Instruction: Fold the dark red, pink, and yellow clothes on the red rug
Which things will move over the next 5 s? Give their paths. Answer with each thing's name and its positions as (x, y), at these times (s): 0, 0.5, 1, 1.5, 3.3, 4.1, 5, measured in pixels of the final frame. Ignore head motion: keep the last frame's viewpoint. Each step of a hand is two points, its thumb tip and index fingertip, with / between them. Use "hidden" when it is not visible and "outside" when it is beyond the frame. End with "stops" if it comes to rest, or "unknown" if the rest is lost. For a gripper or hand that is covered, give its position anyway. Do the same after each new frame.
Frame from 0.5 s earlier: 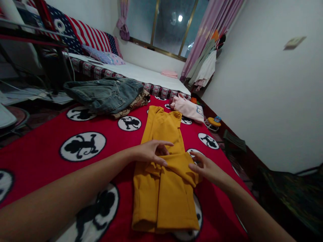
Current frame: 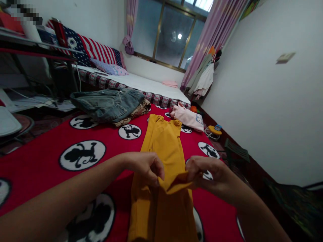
yellow shirt: (164, 168) (164, 163) (164, 167) (165, 168) (165, 143) (164, 146) (163, 149)
left hand: (160, 190)/(160, 184) (166, 169)/(169, 163) (163, 161)/(165, 159) (156, 154)/(160, 153) (153, 134)/(151, 131) (155, 134)/(153, 129) (164, 133)/(163, 127)
right hand: (190, 176)/(189, 180) (172, 155)/(169, 154) (174, 155)/(171, 155) (184, 156)/(184, 156) (180, 141)/(180, 136) (177, 134)/(178, 131) (167, 133)/(169, 129)

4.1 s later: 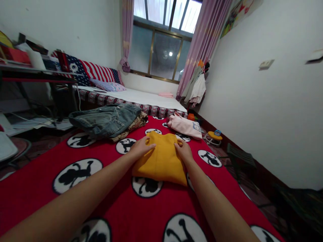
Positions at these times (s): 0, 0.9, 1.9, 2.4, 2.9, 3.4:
yellow shirt: (163, 159) (162, 161) (158, 160) (160, 160) (175, 128) (160, 147)
left hand: (153, 146)/(150, 141) (162, 144)/(160, 139) (148, 141)/(143, 132) (155, 142)/(153, 142) (152, 123)/(151, 121) (141, 141)/(141, 142)
right hand: (175, 145)/(176, 141) (165, 145)/(167, 140) (177, 146)/(182, 141) (175, 145)/(181, 141) (191, 128)/(189, 123) (182, 144)/(180, 144)

